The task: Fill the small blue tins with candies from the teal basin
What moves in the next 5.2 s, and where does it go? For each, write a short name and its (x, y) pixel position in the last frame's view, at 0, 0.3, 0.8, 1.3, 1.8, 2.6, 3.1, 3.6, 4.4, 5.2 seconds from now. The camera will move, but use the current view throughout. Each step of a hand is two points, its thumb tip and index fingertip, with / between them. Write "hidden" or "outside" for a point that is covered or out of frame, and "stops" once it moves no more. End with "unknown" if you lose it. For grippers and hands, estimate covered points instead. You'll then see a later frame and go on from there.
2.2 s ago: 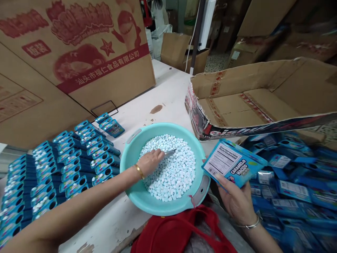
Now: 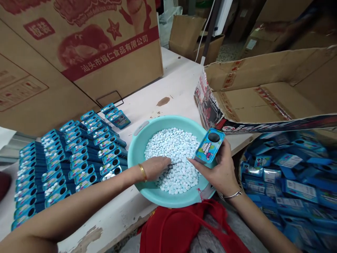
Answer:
stack of small blue candy tins: (210, 147) (210, 148) (209, 153) (187, 154) (190, 152) (198, 153) (187, 155) (191, 152) (201, 154) (187, 155)
narrow metal scoop: (170, 167) (170, 170) (165, 155) (166, 145) (161, 132) (169, 163) (171, 144) (162, 135) (168, 164) (172, 151)
left hand: (166, 172)/(169, 170) (171, 179)/(174, 173) (167, 162)/(168, 154) (162, 150)/(165, 147) (154, 140)/(155, 138) (163, 168)/(168, 164) (161, 148)/(165, 148) (151, 139)/(157, 139) (162, 171)/(167, 165) (163, 149)/(172, 146)
right hand: (190, 159)/(212, 134) (190, 160)/(212, 135) (190, 165)/(209, 139) (188, 163)/(192, 139) (185, 162)/(196, 138) (188, 164)/(202, 138) (188, 164)/(189, 140) (187, 161)/(196, 137) (185, 167)/(204, 139) (184, 165)/(191, 139)

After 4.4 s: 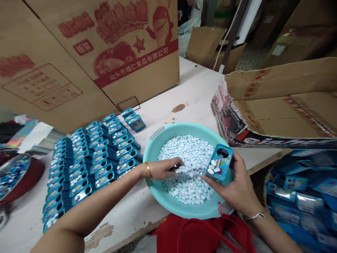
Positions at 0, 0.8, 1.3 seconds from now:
stack of small blue candy tins: (220, 163) (204, 162) (209, 161)
narrow metal scoop: (182, 169) (189, 157) (194, 146)
left hand: (177, 176)/(182, 170) (182, 154)/(191, 152) (192, 158)/(189, 149)
right hand: (202, 175)/(224, 147) (200, 172)/(209, 146) (197, 171)/(214, 146)

